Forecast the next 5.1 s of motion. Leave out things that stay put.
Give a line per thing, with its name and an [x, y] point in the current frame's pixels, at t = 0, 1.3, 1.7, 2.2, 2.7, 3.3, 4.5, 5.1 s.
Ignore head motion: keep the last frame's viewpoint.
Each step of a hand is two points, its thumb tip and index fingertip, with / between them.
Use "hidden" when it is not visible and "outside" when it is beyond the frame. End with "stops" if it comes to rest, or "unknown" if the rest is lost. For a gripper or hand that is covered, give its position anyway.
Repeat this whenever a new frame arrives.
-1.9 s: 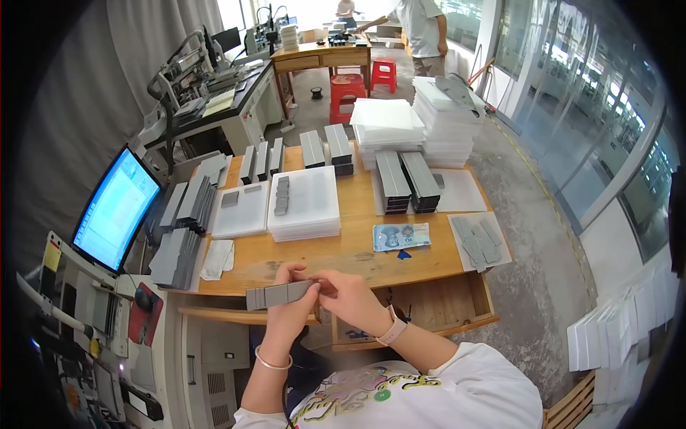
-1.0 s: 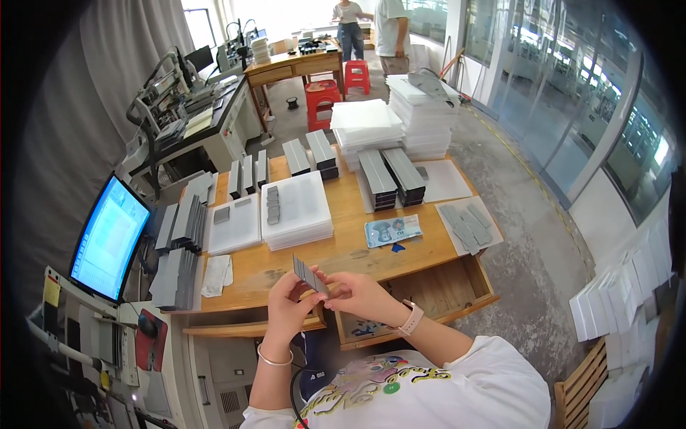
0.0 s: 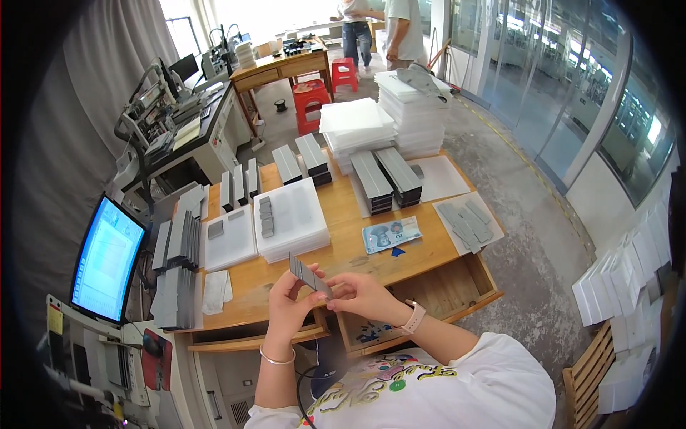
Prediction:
bundle of long gray strips: [309, 276] [288, 306] [288, 307] [288, 309] [290, 310] [291, 305] [290, 298] [303, 298]
small gray piece with blue backing: hidden hidden hidden hidden hidden [329, 291] [340, 281] hidden
left hand: [326, 295]/[315, 267] [321, 298]/[315, 287] [319, 301]/[312, 291] [320, 298]/[311, 289] [324, 294]/[314, 287] [321, 299]/[314, 288] [320, 288]/[311, 279] [333, 286]/[325, 278]
right hand: [332, 304]/[327, 286] [332, 297]/[332, 292] [332, 300]/[330, 294] [336, 294]/[334, 289] [334, 291]/[333, 285] [334, 295]/[330, 290] [344, 280]/[346, 277] [337, 287]/[341, 279]

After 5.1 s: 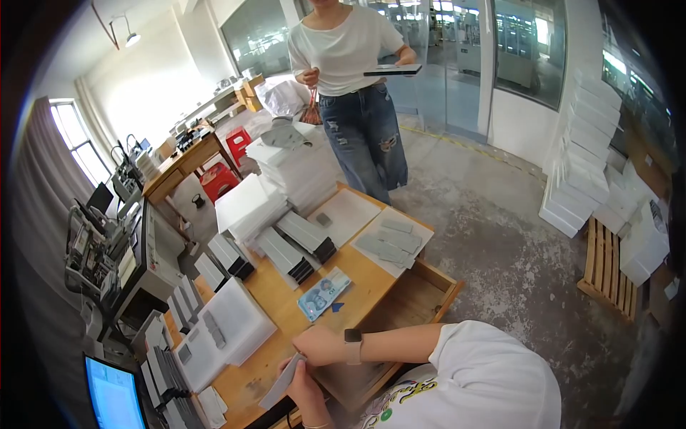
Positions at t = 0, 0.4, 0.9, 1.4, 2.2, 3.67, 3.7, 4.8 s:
bundle of long gray strips: [281, 383] [276, 382] [267, 395] [258, 408] [263, 409] [255, 411] [256, 412] [270, 408]
small gray piece with blue backing: hidden hidden hidden hidden hidden [295, 364] [295, 365] [307, 336]
left hand: [300, 361]/[290, 357] [297, 361]/[288, 357] [285, 372]/[275, 367] [268, 387]/[260, 383] [278, 387]/[267, 384] [271, 394]/[259, 391] [273, 394]/[261, 391] [295, 392]/[284, 389]
right hand: [307, 359]/[307, 350] [305, 357]/[305, 348] [297, 361]/[298, 355] [279, 386]/[277, 374] [285, 378]/[284, 370] [300, 366]/[298, 360] [298, 366]/[296, 360] [311, 340]/[311, 332]

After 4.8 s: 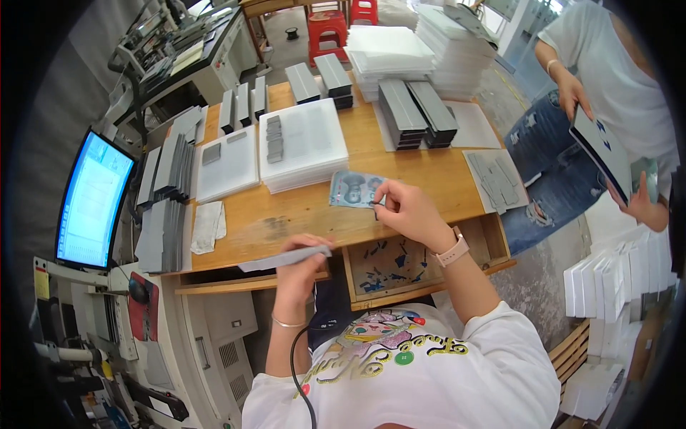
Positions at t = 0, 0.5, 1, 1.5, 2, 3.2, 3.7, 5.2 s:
bundle of long gray strips: [284, 258] [259, 260] [265, 243] [270, 227] [275, 232] [265, 279] [263, 286] [287, 282]
small gray piece with blue backing: [377, 203] [339, 223] [328, 233] hidden hidden [299, 257] [309, 267] [329, 256]
left hand: [325, 255]/[315, 245] [292, 244]/[281, 236] [126, 329]/[124, 326] [308, 214]/[300, 203] [310, 219]/[301, 209] [306, 269]/[301, 258] [305, 273]/[303, 262] [327, 262]/[327, 254]
right hand: [380, 209]/[384, 202] [345, 224]/[347, 216] [331, 236]/[331, 228] [332, 216]/[332, 211] [317, 218]/[319, 213] [307, 252]/[300, 249] [317, 261]/[308, 255] [339, 260]/[328, 234]

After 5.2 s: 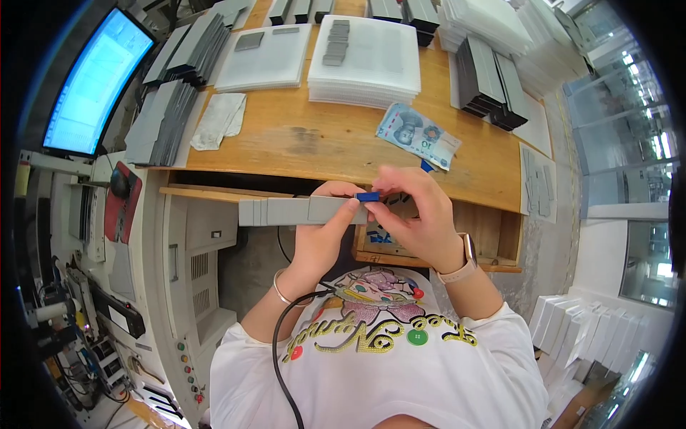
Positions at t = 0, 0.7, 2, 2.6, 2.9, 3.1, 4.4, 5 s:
bundle of long gray strips: [300, 211] [370, 201] [335, 196] [281, 188] [258, 186] [255, 185] [331, 169] [353, 159]
small gray piece with blue backing: [368, 197] [421, 210] [379, 165] [369, 126] [340, 66] [333, 68] hidden hidden
left hand: [356, 202]/[359, 193] [405, 209]/[412, 205] [376, 195]/[383, 176] [319, 174]/[325, 161] [290, 171]/[296, 156] [288, 170]/[293, 156] [372, 162]/[358, 126] [376, 163]/[371, 145]
right hand: [375, 204]/[379, 171] [432, 219]/[439, 211] [383, 169]/[388, 159] [377, 129]/[379, 120] [346, 69]/[349, 61] [342, 69]/[345, 62] [367, 177]/[370, 152] [370, 182]/[377, 157]

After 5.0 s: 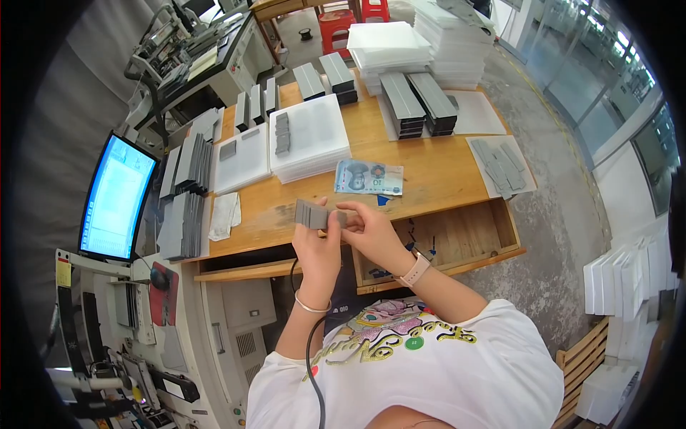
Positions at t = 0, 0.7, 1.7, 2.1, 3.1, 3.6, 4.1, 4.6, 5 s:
bundle of long gray strips: [318, 217] [325, 208] [305, 233] [302, 259] [304, 253] [293, 249] [287, 250] [283, 260] [278, 296]
small gray piece with blue backing: hidden hidden hidden [351, 247] [340, 242] [338, 231] [333, 237] [322, 252] [321, 274]
left hand: [333, 213]/[324, 202] [333, 226]/[323, 196] [342, 225]/[332, 210] [341, 252]/[333, 244] [334, 247]/[332, 239] [326, 235]/[323, 231] [319, 238]/[319, 237] [304, 257]/[302, 252] [316, 284]/[315, 277]
right hand: [340, 229]/[340, 209] [337, 239]/[332, 224] [346, 227]/[343, 204] [358, 259]/[354, 241] [345, 246]/[344, 241] [344, 235]/[343, 229] [342, 243]/[341, 236] [338, 260]/[333, 253] [340, 279]/[336, 275]

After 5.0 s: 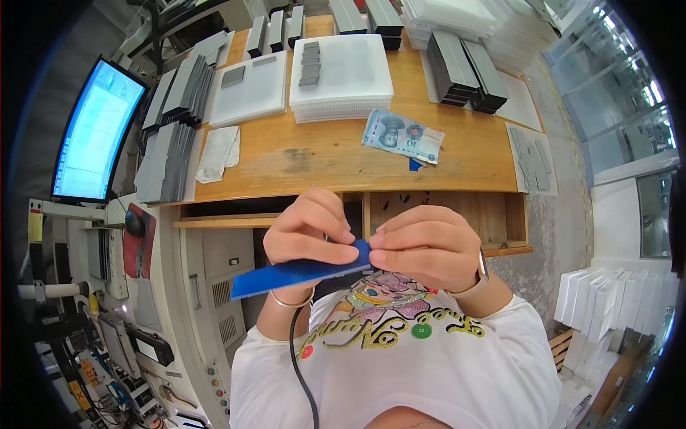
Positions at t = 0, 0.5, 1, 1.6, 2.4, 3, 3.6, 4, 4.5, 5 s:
bundle of long gray strips: [297, 272] [303, 250] [277, 201] [260, 177] [282, 157] [301, 190] [287, 190] [296, 183] stops
small gray piece with blue backing: [364, 252] [454, 238] [339, 98] [342, 44] [336, 43] stops
small gray piece with blue backing: hidden hidden hidden hidden hidden [347, 180] [359, 172] stops
left hand: [351, 262]/[351, 253] [367, 246]/[355, 235] [315, 185]/[308, 176] [298, 157]/[293, 155] [333, 152]/[324, 142] [340, 185]/[336, 176] [328, 177]/[320, 168] [336, 172]/[329, 165] stops
right hand: [379, 258]/[381, 254] [426, 250]/[441, 235] [350, 103]/[349, 95] [349, 45]/[347, 41] [346, 156]/[344, 140] [352, 185]/[351, 179] [370, 172]/[368, 167] stops

